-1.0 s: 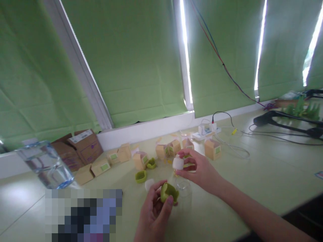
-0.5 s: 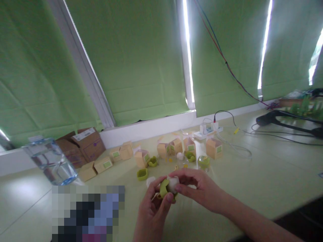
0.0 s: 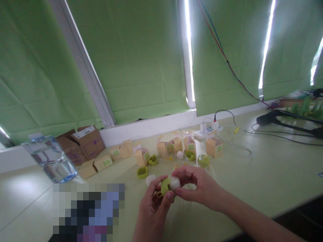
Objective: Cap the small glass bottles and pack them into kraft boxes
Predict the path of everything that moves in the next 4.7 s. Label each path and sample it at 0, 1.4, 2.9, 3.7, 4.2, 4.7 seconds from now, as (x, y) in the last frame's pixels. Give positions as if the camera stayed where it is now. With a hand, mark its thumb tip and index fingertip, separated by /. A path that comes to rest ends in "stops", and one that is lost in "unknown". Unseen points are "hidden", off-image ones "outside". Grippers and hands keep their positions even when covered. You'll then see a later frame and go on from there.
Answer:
green lid with yellow ring: (166, 187) (166, 185) (167, 191) (164, 192) (165, 192) (178, 198)
white cylindrical insert: (175, 183) (174, 191) (174, 184) (169, 185) (171, 185) hidden
small clear bottle: hidden hidden hidden (182, 183) (180, 178) (188, 194)
left hand: (172, 192)/(167, 179) (165, 189)/(167, 180) (177, 197)/(170, 178) (172, 195)/(165, 181) (173, 195)/(167, 180) (179, 204)/(179, 188)
right hand: (176, 194)/(172, 179) (173, 200)/(165, 182) (176, 189)/(170, 178) (182, 192)/(176, 179) (181, 169)/(179, 173) (178, 172)/(183, 187)

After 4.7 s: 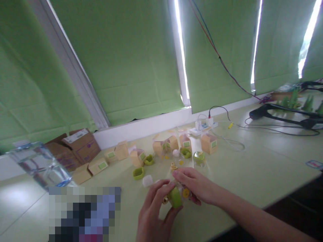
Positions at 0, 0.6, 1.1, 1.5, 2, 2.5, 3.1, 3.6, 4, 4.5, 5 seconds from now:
green lid with yellow ring: (174, 198) (167, 187) (165, 183) (163, 188) (169, 190) (169, 189) (184, 166) (177, 177) (184, 159) (178, 162) (172, 170)
small clear bottle: (184, 192) (173, 183) (172, 180) (170, 187) (170, 192) (170, 196) (180, 173) (176, 187) (178, 166) (176, 173) hidden
small kraft box with green label: (138, 157) (138, 157) (138, 157) (138, 157) (138, 157) (138, 155) (164, 157) (163, 169) (164, 168) (168, 173) (173, 174)
left hand: (175, 204)/(174, 188) (167, 194)/(163, 183) (162, 192)/(161, 178) (164, 196)/(155, 176) (168, 197)/(161, 177) (139, 157)/(138, 151) (159, 161)/(154, 154) (164, 178)/(166, 161) (166, 179)/(168, 165) (168, 179)/(165, 169) (169, 182)/(165, 168)
right hand: (173, 171)/(179, 186) (172, 180)/(166, 176) (171, 184)/(167, 177) (167, 197)/(165, 183) (175, 204)/(163, 187) (175, 205)/(171, 187) (179, 173)/(176, 161) (175, 182)/(169, 160) (180, 164)/(177, 153) (176, 172)/(175, 155) (177, 171)/(171, 158)

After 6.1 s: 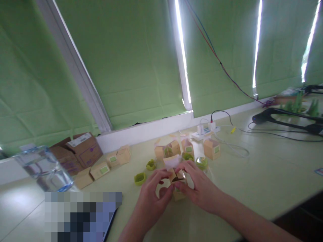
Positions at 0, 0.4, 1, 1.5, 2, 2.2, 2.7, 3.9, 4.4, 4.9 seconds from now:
small kraft box with green label: (177, 187) (177, 187) (176, 187) (177, 188) (176, 188) (176, 187) (164, 172) (204, 185) (225, 159) (226, 160)
small clear bottle with green lid: (202, 164) (202, 164) (202, 164) (202, 164) (202, 164) (202, 164) (202, 164) (202, 164) (202, 164) (199, 173)
left hand: (172, 185)/(173, 177) (170, 181)/(172, 180) (169, 176)/(172, 171) (170, 180)/(173, 180) (171, 181)/(174, 181) (172, 184)/(175, 187) (162, 170)/(158, 166) (160, 183)/(161, 180) (150, 194)/(152, 191) (155, 199)/(159, 193)
right hand: (177, 184)/(176, 175) (177, 186)/(176, 177) (174, 190)/(175, 180) (179, 177)/(175, 181) (179, 177)/(178, 178) (179, 180)/(179, 182) (183, 175)/(181, 179) (205, 208)/(188, 176) (220, 163)/(212, 152) (201, 181)/(194, 170)

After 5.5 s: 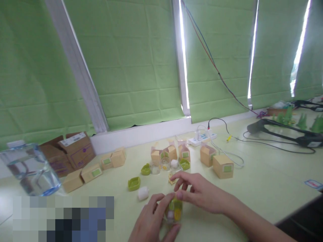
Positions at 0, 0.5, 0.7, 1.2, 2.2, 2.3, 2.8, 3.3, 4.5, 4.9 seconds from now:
small clear bottle with green lid: (174, 210) (169, 210) (167, 210) (159, 202) (154, 201) (155, 201) (163, 207) (162, 189) (167, 196) hidden
small kraft box with green label: (208, 155) (207, 157) (206, 156) (177, 191) (170, 194) (171, 194) (169, 185) (172, 207) (168, 204) (167, 202)
left hand: (172, 225)/(176, 196) (167, 225)/(171, 201) (166, 224)/(167, 202) (162, 211)/(155, 195) (159, 208)/(147, 193) (158, 207)/(147, 193) (164, 219)/(153, 198) (163, 197)/(153, 181) (160, 189)/(164, 187) (161, 193)/(155, 175)
right hand: (176, 198)/(171, 184) (207, 151)/(213, 154) (206, 149)/(211, 155) (176, 187)/(179, 189) (179, 194)/(174, 191) (179, 190)/(176, 183) (175, 192)/(169, 188) (172, 202)/(171, 186) (174, 204)/(166, 182) (174, 204)/(165, 192)

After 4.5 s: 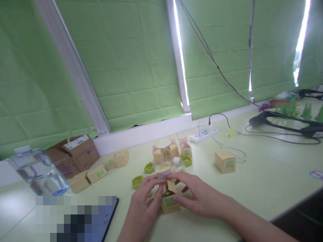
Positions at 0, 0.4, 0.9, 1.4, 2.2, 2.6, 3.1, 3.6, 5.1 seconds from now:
small kraft box with green label: (170, 200) (169, 199) (169, 198) (170, 198) (170, 195) (183, 183) (201, 165) stops
left hand: (162, 186)/(166, 184) (162, 190)/(156, 173) (162, 193)/(165, 191) (163, 193)/(166, 194) (165, 201)/(167, 195) (160, 198)/(163, 191) (154, 198)/(159, 195) (155, 201)/(159, 203) (133, 190)/(140, 174)
right hand: (176, 200)/(167, 179) (176, 200)/(166, 188) (173, 202)/(171, 189) (178, 197)/(172, 189) (179, 206)/(171, 190) (191, 190)/(187, 175) (207, 165)/(200, 158) (171, 190)/(163, 182) (177, 180)/(179, 183)

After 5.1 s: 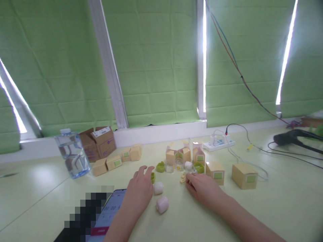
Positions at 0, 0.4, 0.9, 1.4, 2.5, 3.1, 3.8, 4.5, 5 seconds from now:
green plastic lid: (152, 177) (153, 170) (187, 203) (183, 199) (183, 200) (184, 200) (181, 194) (185, 199) (184, 194)
small yellow plastic piece: hidden (195, 176) (193, 181) (189, 199) hidden hidden hidden hidden (184, 192)
left hand: (148, 182)/(154, 170) (153, 174)/(154, 166) (185, 213)/(185, 185) (181, 209)/(187, 191) (181, 207)/(187, 190) (183, 207)/(189, 193) (187, 202)/(184, 185) (189, 210)/(189, 189) (188, 204)/(183, 186)
right hand: (189, 182)/(190, 186) (191, 177)/(191, 180) (193, 180)/(189, 176) (188, 204)/(191, 201) (188, 197)/(190, 202) (187, 196)/(190, 201) (188, 196)/(183, 196) (189, 193)/(189, 199) (190, 192)/(193, 199)

